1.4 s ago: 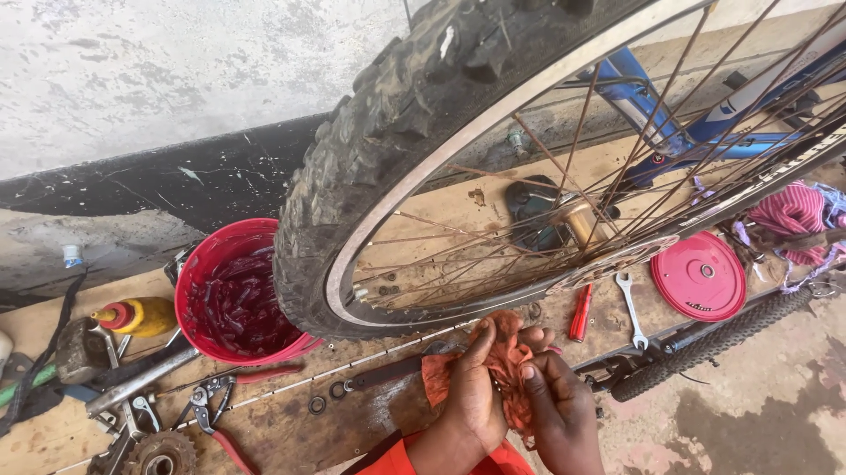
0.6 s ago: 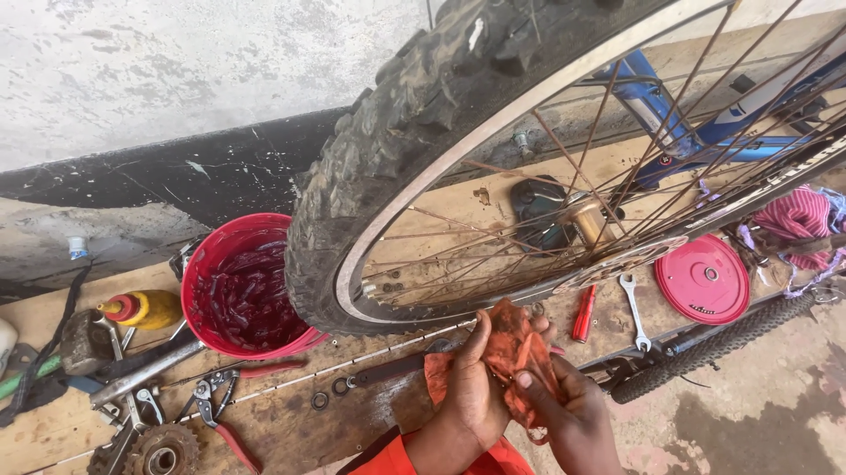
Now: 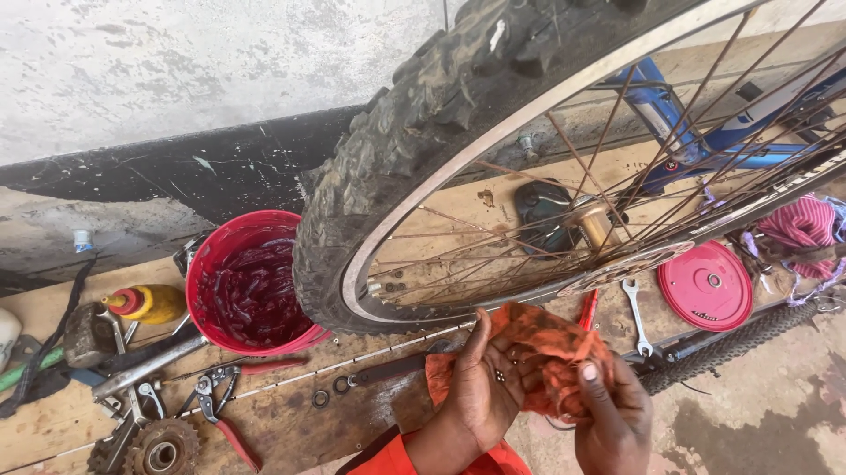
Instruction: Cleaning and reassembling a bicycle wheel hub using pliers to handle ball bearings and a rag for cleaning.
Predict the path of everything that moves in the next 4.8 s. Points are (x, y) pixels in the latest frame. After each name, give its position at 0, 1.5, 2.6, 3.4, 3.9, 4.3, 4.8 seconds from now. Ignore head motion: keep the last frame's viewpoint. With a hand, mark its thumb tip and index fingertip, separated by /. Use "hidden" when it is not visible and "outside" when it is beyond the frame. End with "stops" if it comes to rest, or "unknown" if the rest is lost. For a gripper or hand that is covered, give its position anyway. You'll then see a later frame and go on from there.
orange rag: (550, 356) (626, 396) (519, 393) (500, 383) (506, 394) (510, 403) (508, 395)
small steel ball bearings: (500, 376) (498, 369) (491, 378) (482, 377) (477, 377) (482, 369) (478, 365)
left hand: (479, 311)/(536, 323) (501, 336)/(545, 321) (475, 323)/(524, 318) (479, 331)/(530, 316) (475, 325)/(523, 312) (472, 317)/(513, 307) (461, 312)/(507, 298)
right hand: (585, 374)/(589, 346) (677, 411)/(692, 414) (524, 377)/(544, 378) (499, 374)/(489, 374) (482, 395)/(484, 397) (506, 388)/(510, 384) (520, 374)/(520, 355)

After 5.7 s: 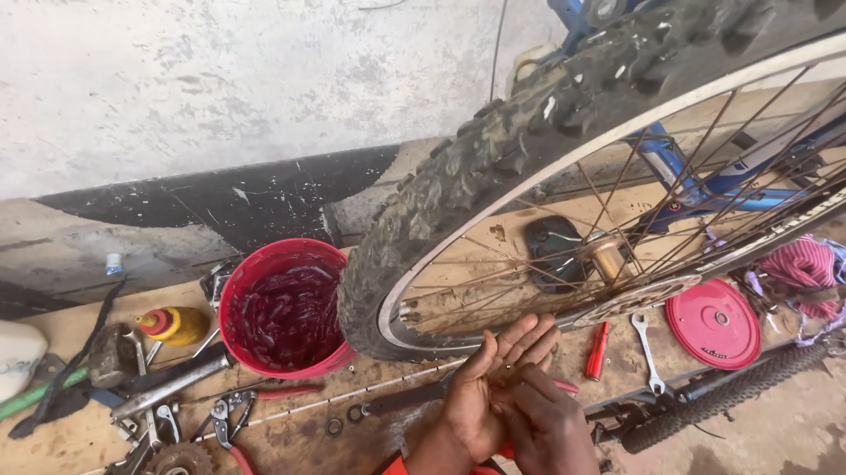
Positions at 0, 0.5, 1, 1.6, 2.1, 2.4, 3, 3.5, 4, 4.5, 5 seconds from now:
orange rag: (509, 446) (537, 420) (508, 399) (536, 405) (557, 403) (568, 402) (509, 440) (493, 386) stops
small steel ball bearings: (503, 388) (504, 389) (498, 389) (490, 389) (489, 389) (489, 390) (474, 388) (531, 389) hidden hidden hidden
left hand: (490, 332)/(538, 320) (488, 331)/(532, 319) (499, 340)/(545, 331) (479, 333)/(513, 321) (472, 338)/(503, 324) (477, 342)/(510, 334) (482, 354)/(502, 317) (547, 347)/(619, 366) (700, 337)/(730, 352) (548, 372)/(540, 364) (510, 403)/(514, 406)
right hand: (498, 401)/(493, 405) (540, 386)/(542, 373) (511, 386)/(501, 388) (548, 377)/(547, 362) (564, 405)/(569, 364) (589, 384)/(587, 373) (503, 365)/(510, 343) (587, 365)/(554, 348) (611, 365)/(615, 352) (719, 333)/(705, 331) (701, 306)/(689, 311)

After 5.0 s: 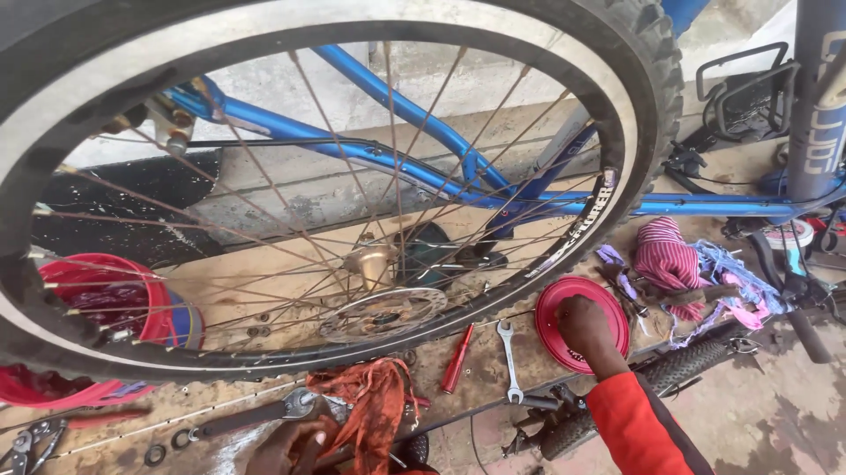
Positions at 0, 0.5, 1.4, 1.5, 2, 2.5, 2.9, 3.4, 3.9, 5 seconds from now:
left hand: (324, 429)/(335, 432) (297, 434)/(300, 431) (279, 420)/(285, 420) (280, 418)/(286, 418) (282, 424)/(288, 419) (267, 435)/(275, 431) (274, 430)/(280, 425) (275, 424)/(280, 423) (281, 416)/(288, 415) (270, 430)/(278, 429)
right hand: (565, 316)/(556, 321) (562, 316)/(549, 313) (571, 359)/(565, 353) (567, 369)/(561, 363) (566, 376)/(560, 368) (585, 361)/(577, 349) (581, 330)/(570, 316) (588, 337)/(574, 325) (582, 359)/(567, 349) (574, 350)/(557, 340)

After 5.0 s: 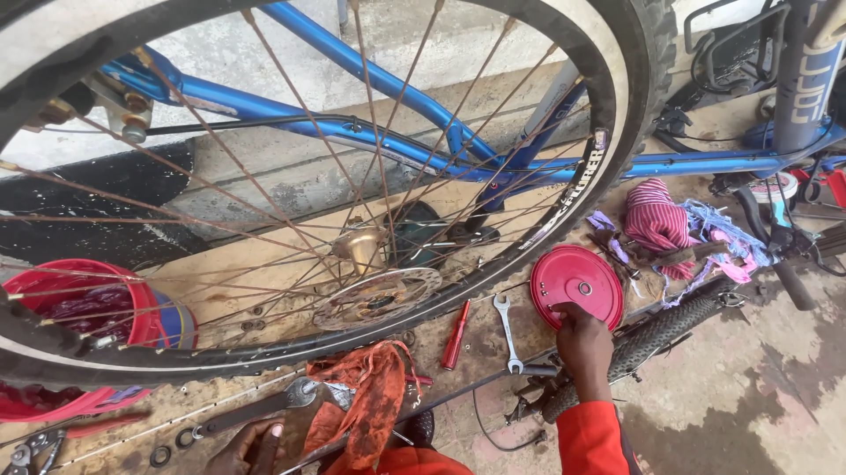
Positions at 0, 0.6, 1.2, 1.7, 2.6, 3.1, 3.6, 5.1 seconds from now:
orange rag: (366, 393) (366, 393) (366, 393) (366, 393) (366, 393) (377, 395) (360, 406) outside
left hand: (277, 423)/(285, 421) (276, 426)/(283, 425) (275, 430)/(281, 427) (276, 432)/(283, 429) (335, 438)/(304, 395) (339, 395)/(325, 367) (274, 412)/(271, 423) outside
right hand: (573, 319)/(556, 310) (571, 311)/(555, 304) (564, 304)/(550, 296) (562, 301)/(549, 294) (495, 343)/(481, 346) (414, 389)/(413, 384) (423, 385)/(416, 399) outside

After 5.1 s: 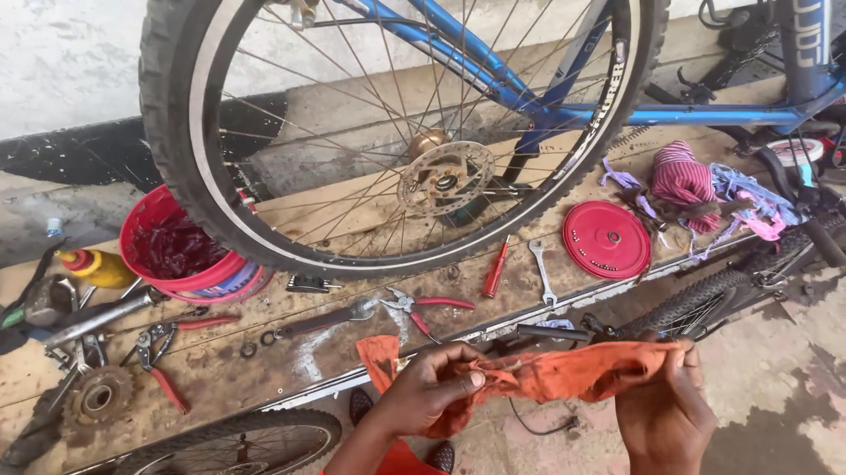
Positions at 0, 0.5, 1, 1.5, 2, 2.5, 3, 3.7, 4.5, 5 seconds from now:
orange rag: (542, 375) (462, 379) (488, 358) (491, 350) (473, 331) (465, 252) (444, 215) (423, 275) (433, 294) (419, 302)
bicycle wheel with knobby tire: (431, 148) (431, 148) (431, 148) (431, 148) (431, 148) (431, 148) (431, 145) (446, 170) (436, 186) (436, 190)
left hand: (483, 376)/(490, 370) (458, 342)/(474, 348) (445, 356)/(451, 359) (451, 335)/(446, 343) (413, 311)/(434, 300) (199, 135)/(225, 164) (199, 61)/(174, 22) (254, 145)/(210, 81) (201, 242)/(165, 103) (254, 191)/(212, 97)
right hand: (673, 356)/(672, 351) (561, 380)/(548, 344) (533, 334)/(525, 327) (534, 322)/(513, 309) (503, 324)/(507, 296) (446, 231)/(455, 225) (435, 197)/(429, 207) (470, 217)/(472, 214) (461, 250)/(452, 253) (454, 253)/(446, 268)

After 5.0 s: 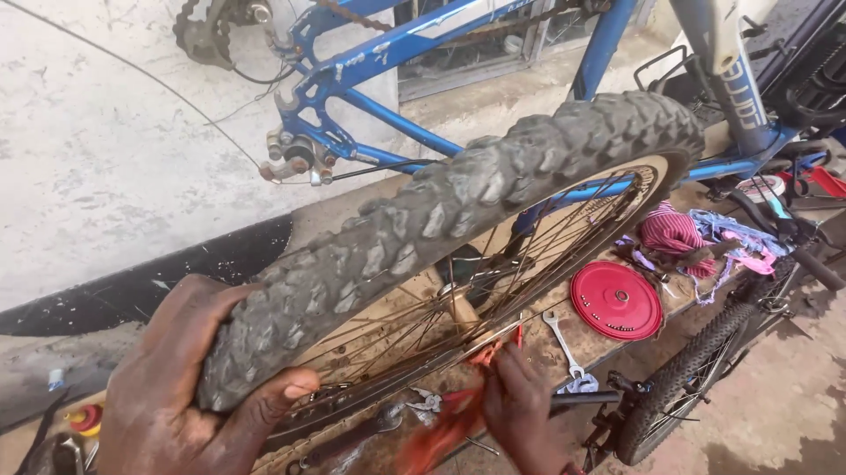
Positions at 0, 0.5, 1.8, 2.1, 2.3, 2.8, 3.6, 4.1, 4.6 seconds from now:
orange rag: (459, 409) (482, 411) (482, 399) (495, 371) (460, 346) (473, 381) (474, 379) (433, 399) (446, 390)
bicycle wheel with knobby tire: (459, 293) (477, 306) (464, 318) (437, 300) (419, 288) (446, 285) (446, 283) (428, 277) (431, 271)
left hand: (323, 371)/(273, 284) (216, 470)/(240, 405) (319, 410)/(260, 329) unknown
right hand: (490, 356)/(486, 374) (511, 363)/(509, 365) (499, 361)/(496, 370) (495, 347)/(489, 342) (476, 343)/(470, 347) (494, 343)/(487, 351) (489, 339)/(489, 354) (464, 323)/(461, 323) (471, 326)/(464, 328)

